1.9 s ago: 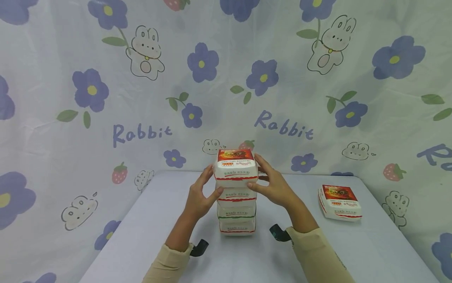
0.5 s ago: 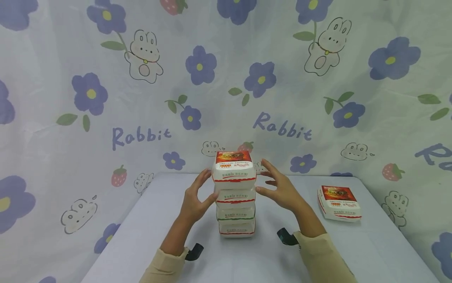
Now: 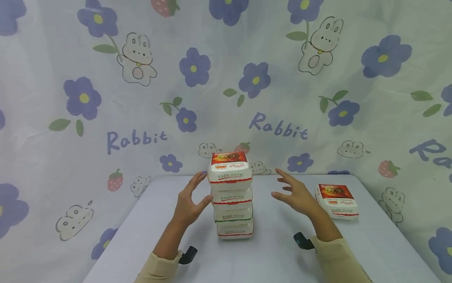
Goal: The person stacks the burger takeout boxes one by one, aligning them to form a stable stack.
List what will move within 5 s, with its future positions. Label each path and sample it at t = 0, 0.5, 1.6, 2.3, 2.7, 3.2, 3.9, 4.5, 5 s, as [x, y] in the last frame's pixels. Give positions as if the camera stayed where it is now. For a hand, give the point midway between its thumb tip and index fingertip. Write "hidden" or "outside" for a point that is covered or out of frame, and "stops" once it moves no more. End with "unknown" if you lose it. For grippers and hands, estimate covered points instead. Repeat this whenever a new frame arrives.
white burger box with red lid: [337, 201] [337, 201] [333, 200] [330, 199] [326, 198] [325, 197] [321, 197] [318, 193] [316, 191]
left hand: [200, 184] [199, 176] [201, 170] [200, 172] [202, 172] [201, 172] [203, 171] stops
right hand: [266, 183] [281, 187] [329, 188] [328, 196] [327, 201] [329, 203] [323, 202] [322, 197] [320, 192]

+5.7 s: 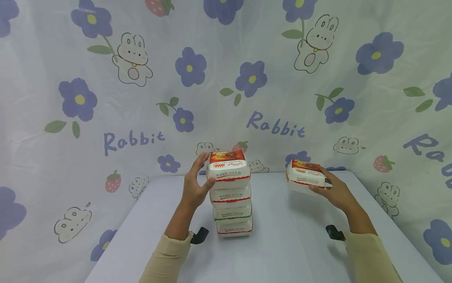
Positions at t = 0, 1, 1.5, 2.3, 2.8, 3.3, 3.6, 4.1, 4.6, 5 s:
white burger box with red lid: [306, 176] [288, 160] [282, 154] [273, 144] [265, 140] [253, 139] [245, 140] [236, 142] [231, 142] [226, 143]
left hand: [202, 164] [203, 162] [204, 161] [204, 158] [205, 157] [202, 153] [202, 151] [205, 148] [203, 147] [199, 146]
right hand: [309, 176] [291, 159] [284, 153] [276, 143] [268, 139] [256, 138] [248, 137] [238, 137] [235, 138] [233, 144]

